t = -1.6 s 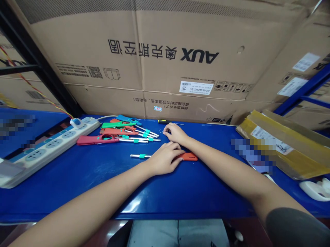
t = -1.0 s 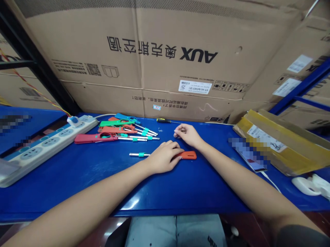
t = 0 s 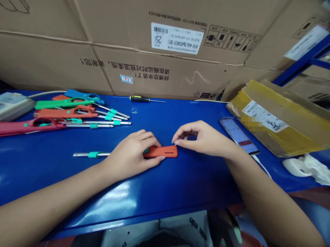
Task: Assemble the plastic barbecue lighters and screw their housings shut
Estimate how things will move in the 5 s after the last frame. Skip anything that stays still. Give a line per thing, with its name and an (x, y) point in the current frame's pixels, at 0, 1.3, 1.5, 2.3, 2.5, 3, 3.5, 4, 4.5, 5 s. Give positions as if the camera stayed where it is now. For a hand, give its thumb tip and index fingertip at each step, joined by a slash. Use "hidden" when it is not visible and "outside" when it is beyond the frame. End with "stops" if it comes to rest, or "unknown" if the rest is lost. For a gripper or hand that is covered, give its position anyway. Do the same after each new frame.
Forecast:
right hand: (177, 142)/(174, 144) (173, 146)/(175, 146) (172, 147)/(174, 147) (171, 148)/(174, 146) (171, 148)/(173, 145) (170, 148)/(171, 143) (170, 148)/(170, 141) (170, 144)/(170, 139) (170, 143)/(171, 138) (146, 104)/(144, 96)

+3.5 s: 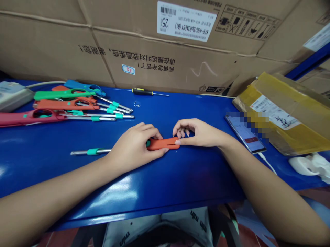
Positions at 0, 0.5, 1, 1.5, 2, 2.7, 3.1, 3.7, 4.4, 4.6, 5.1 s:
orange barbecue lighter: (156, 144) (156, 144) (156, 144) (157, 146) (164, 146) (160, 147) stops
black and yellow screwdriver: (147, 92) (147, 92) (147, 92) (147, 92) (156, 85) (203, 105) (198, 110) (197, 112) (190, 115) (183, 117) (201, 113)
left hand: (164, 149)/(159, 144) (164, 149)/(160, 144) (165, 149)/(159, 144) (164, 151)/(163, 142) (167, 154)/(172, 142) stops
right hand: (175, 143)/(174, 136) (174, 139)/(174, 134) (174, 139)/(175, 133) (149, 97)/(147, 88) (149, 86)/(151, 84) (224, 77)/(202, 107) (227, 76)/(195, 116) (217, 80)/(193, 119) (208, 96)/(182, 124) (191, 111)/(172, 112) (185, 111)/(194, 102)

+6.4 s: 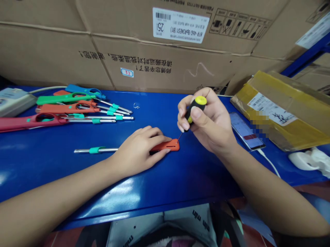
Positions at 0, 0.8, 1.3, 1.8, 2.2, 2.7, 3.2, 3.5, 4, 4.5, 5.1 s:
black and yellow screwdriver: (192, 115) (197, 115) (199, 115) (194, 117) (190, 116) stops
right hand: (193, 109)/(196, 104) (196, 109)/(199, 106) (213, 98)/(198, 105) (214, 93)/(191, 110) (209, 98)/(187, 112) (193, 115)/(189, 113) (194, 110)/(190, 112) (191, 118)/(192, 116) (196, 112)/(192, 114) (201, 101)/(188, 112) (200, 107)/(187, 117)

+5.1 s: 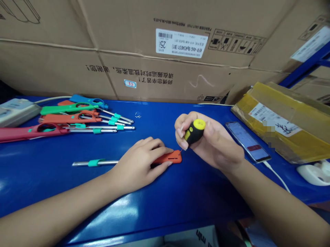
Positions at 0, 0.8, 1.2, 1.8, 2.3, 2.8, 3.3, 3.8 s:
orange barbecue lighter: (161, 159) (160, 159) (160, 160) (161, 161) (163, 161) (163, 162) (160, 170) hidden
black and yellow screwdriver: (193, 134) (192, 131) (194, 133) (190, 140) (191, 134) (194, 133) (189, 136) (220, 114)
left hand: (170, 162)/(175, 155) (170, 163)/(175, 156) (170, 162)/(174, 155) (171, 162)/(174, 156) (171, 162)/(175, 154) (171, 162)/(176, 154) (171, 163)/(175, 154) (172, 161)/(179, 150)
right hand: (204, 124)/(191, 132) (207, 117)/(184, 131) (208, 117)/(187, 135) (200, 138)/(188, 135) (202, 125)/(187, 128) (202, 124)/(190, 126) (195, 133)/(185, 133) (208, 116)/(198, 110)

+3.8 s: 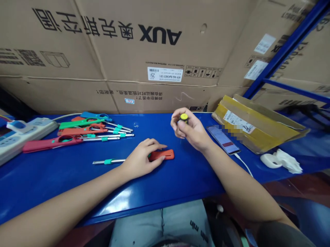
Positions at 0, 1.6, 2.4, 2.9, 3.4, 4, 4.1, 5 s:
orange barbecue lighter: (156, 156) (183, 116) (171, 115) (167, 115) (167, 115) (175, 116) (175, 117) (199, 116)
black and yellow screwdriver: (183, 121) (194, 119) (179, 118) (173, 118) (137, 120) (140, 116) stops
left hand: (163, 156)/(169, 148) (92, 143)/(99, 135) (94, 151)/(100, 139) (108, 139)/(112, 129) (134, 140)/(141, 137) (142, 140)/(147, 140) (143, 141)/(148, 141) (180, 139)/(178, 126)
right hand: (175, 123)/(173, 120) (184, 114)/(186, 114) unknown

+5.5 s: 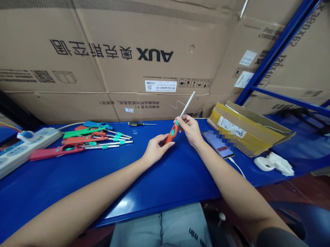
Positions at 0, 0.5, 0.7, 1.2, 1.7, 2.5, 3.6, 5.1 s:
orange barbecue lighter: (175, 128) (175, 130) (174, 131) (173, 131) (169, 128) (175, 129) (177, 121) (177, 121)
red barbecue lighter: (70, 150) (70, 150) (70, 150) (70, 150) (70, 150) (70, 150) (65, 154) (159, 152)
left hand: (175, 143)/(174, 136) (172, 142)/(172, 135) (172, 141)/(171, 136) (171, 141)/(171, 137) (163, 140)/(164, 132) (136, 144)/(140, 135) (64, 159)/(66, 153) (150, 159)/(154, 148)
right hand: (177, 118)/(179, 121) (177, 118)/(178, 123) (176, 119)/(177, 123) (175, 119)/(175, 124) (172, 126)/(181, 120) (174, 132)/(176, 132) (174, 133)/(172, 126) (167, 155)/(168, 153)

